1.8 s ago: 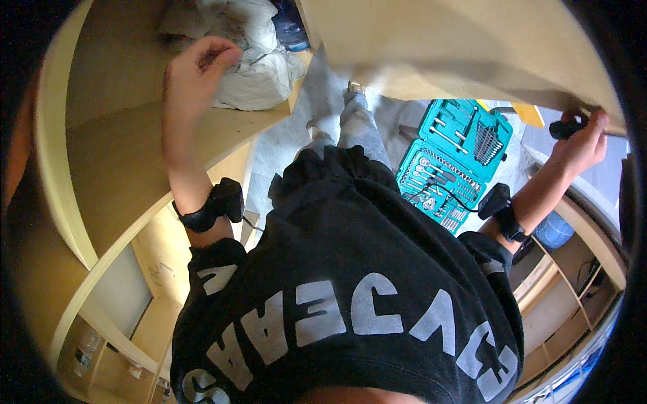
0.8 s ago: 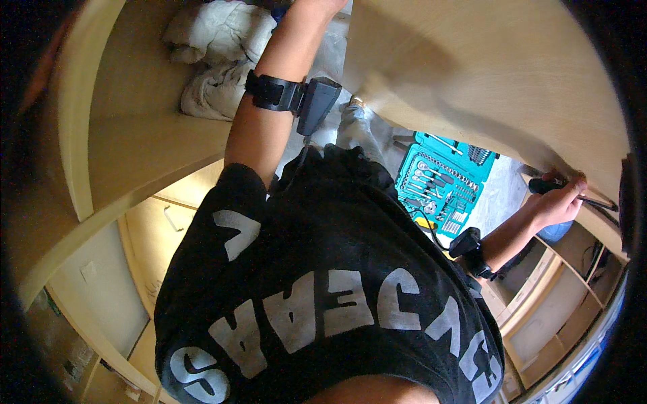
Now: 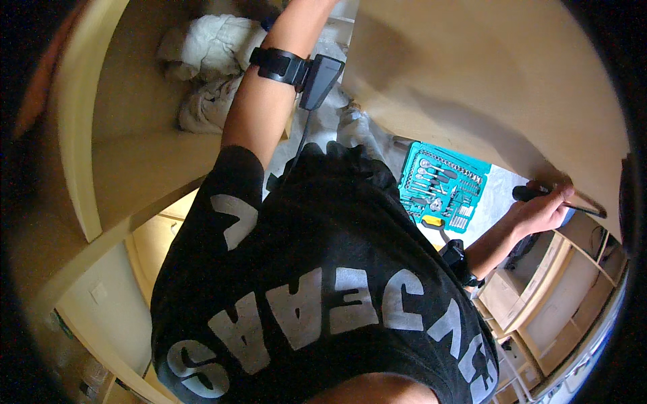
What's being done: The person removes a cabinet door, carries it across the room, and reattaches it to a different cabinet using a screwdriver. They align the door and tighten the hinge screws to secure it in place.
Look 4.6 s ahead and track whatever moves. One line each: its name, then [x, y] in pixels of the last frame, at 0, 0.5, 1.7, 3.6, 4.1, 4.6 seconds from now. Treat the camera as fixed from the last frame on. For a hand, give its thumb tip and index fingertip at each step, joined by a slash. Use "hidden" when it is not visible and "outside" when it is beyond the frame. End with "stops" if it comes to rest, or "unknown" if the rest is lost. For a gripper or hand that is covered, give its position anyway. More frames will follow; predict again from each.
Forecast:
light wooden cabinet door: [485, 86] [477, 87] [447, 110] hidden hidden hidden
green-handled screwdriver: [548, 199] [554, 176] [566, 170] [351, 117] [338, 99] [348, 110]
right hand: [572, 185]/[555, 177] [572, 151]/[561, 145] [585, 151]/[575, 142] [349, 112]/[351, 113] [336, 103]/[338, 104] [347, 116]/[349, 112]

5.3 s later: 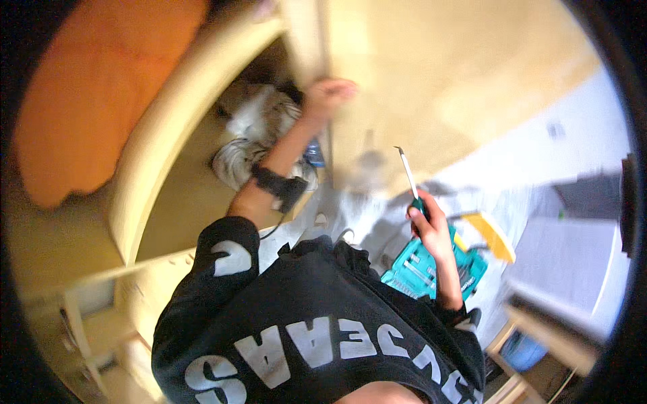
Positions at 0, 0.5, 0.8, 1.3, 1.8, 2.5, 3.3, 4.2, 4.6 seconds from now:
light wooden cabinet door: [445, 86] [435, 10] [404, 7] [466, 18] [471, 10] [495, 6] [518, 43] [499, 36] [457, 74]
green-handled screwdriver: [416, 196] [256, 120] [246, 118] [381, 82] [545, 139] [535, 190] [552, 188] [551, 138] [539, 158]
small metal screw: [397, 147] [166, 86] [169, 108] stops
left hand: [348, 92]/[351, 89] [355, 99]/[364, 94] [342, 118]/[358, 92] [377, 99]/[378, 99] [369, 105]/[369, 103] [354, 132]/[357, 132] [382, 90]/[386, 90] [388, 64]/[387, 69] [363, 86]/[369, 86]
right hand: [409, 211]/[408, 196] [260, 148]/[252, 123] [247, 138]/[243, 117] [344, 96]/[360, 97] [543, 124]/[542, 122] [536, 174]/[532, 178] [555, 172]/[550, 175] [549, 124]/[542, 126] [529, 137]/[527, 136]

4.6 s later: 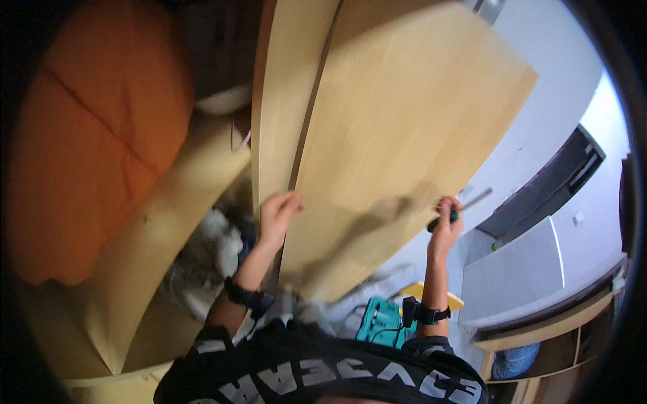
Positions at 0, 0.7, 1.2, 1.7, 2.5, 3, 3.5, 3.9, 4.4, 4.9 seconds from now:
light wooden cabinet door: [399, 131] [399, 131] [399, 131] [399, 131] [377, 121] [411, 129] [415, 125] [410, 120] [411, 125] [412, 115]
green-handled screwdriver: [455, 213] [344, 260] [340, 262] [340, 232] outside [172, 25] [183, 14] [195, 18] [211, 17] [221, 11]
small metal screw: hidden [306, 220] [306, 224] [335, 171] hidden hidden hidden hidden hidden hidden
left hand: [298, 198]/[302, 197] [302, 218]/[306, 216] [302, 221]/[307, 218] [329, 177]/[333, 172] unknown
right hand: [442, 202]/[441, 202] [338, 266]/[333, 261] [336, 266]/[327, 263] [332, 243]/[328, 226] outside outside unknown

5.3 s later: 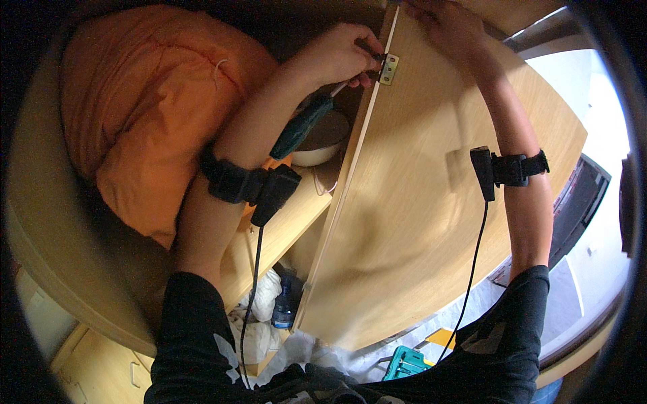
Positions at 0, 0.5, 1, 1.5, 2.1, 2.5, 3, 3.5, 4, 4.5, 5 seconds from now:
light wooden cabinet door: [440, 182] [440, 182] [439, 185] [437, 197] [442, 202] [441, 207] [438, 213] [435, 215] [436, 210] [432, 213] [432, 220]
green-handled screwdriver: [327, 99] [331, 100] [325, 96] [318, 49] [307, 36] [304, 25] [299, 4] [285, 29] [299, 34] outside [310, 11]
small metal screw: hidden hidden hidden hidden [371, 50] [373, 50] [376, 50] [379, 50] [383, 52] [387, 54] [391, 56]
left hand: [378, 64]/[380, 55] [379, 66]/[382, 60] [378, 68]/[379, 64] [372, 62]/[360, 64] [371, 53]/[361, 58] [369, 49]/[360, 48] [368, 48]/[364, 41] [367, 50]/[357, 55] [372, 52]/[358, 56] [366, 41]/[358, 38] [385, 35]/[361, 40]
right hand: [416, 13]/outside [413, 12]/outside [412, 12]/outside [410, 7]/[408, 5] [408, 6]/[415, 5] [407, 5]/[412, 5] [409, 9]/[413, 5] [409, 4]/[410, 0] [407, 9]/[411, 6] stops

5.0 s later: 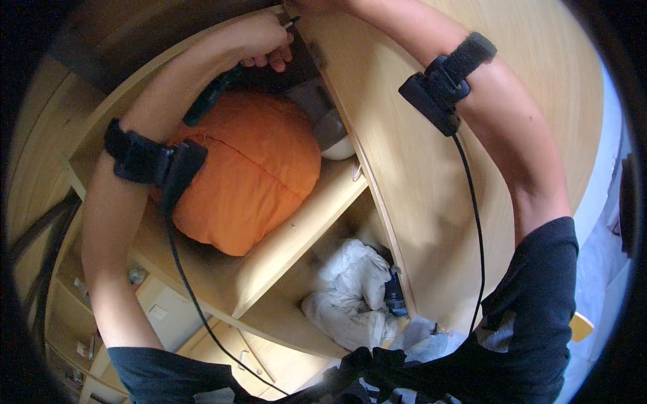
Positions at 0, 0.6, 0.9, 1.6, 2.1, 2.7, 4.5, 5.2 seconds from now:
light wooden cabinet door: [465, 172] [467, 155] [464, 152] [462, 159] stops
green-handled screwdriver: [231, 76] [374, 305] [381, 335] [278, 139] [253, 84] [252, 80] [249, 67] [247, 75]
left hand: [293, 40]/[283, 57] [373, 234]/[369, 258] [388, 326]/[393, 337] [256, 154]/[252, 141] [223, 95]/[222, 93] [224, 88]/[222, 89] [233, 79]/[212, 71] [216, 93]/[214, 75]

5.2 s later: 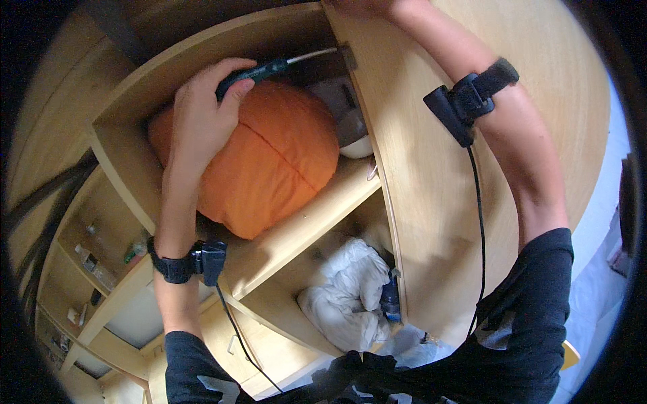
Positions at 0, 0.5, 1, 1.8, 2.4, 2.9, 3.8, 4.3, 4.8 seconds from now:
light wooden cabinet door: [470, 172] [470, 173] [470, 171] [475, 172] [469, 171] [475, 156] [472, 156] [468, 155] [461, 156]
green-handled screwdriver: [281, 65] [283, 66] [295, 60] [298, 68] [292, 71] [325, 70] [286, 69] [284, 67] [285, 64]
left hand: [248, 77]/[249, 60] [257, 84]/[255, 81] [267, 82]/[271, 63] [280, 79]/[278, 51] [256, 78]/[267, 78] [293, 86]/[287, 78] [267, 79]/[261, 83] [268, 78]/[256, 78] [258, 63]/[261, 82]

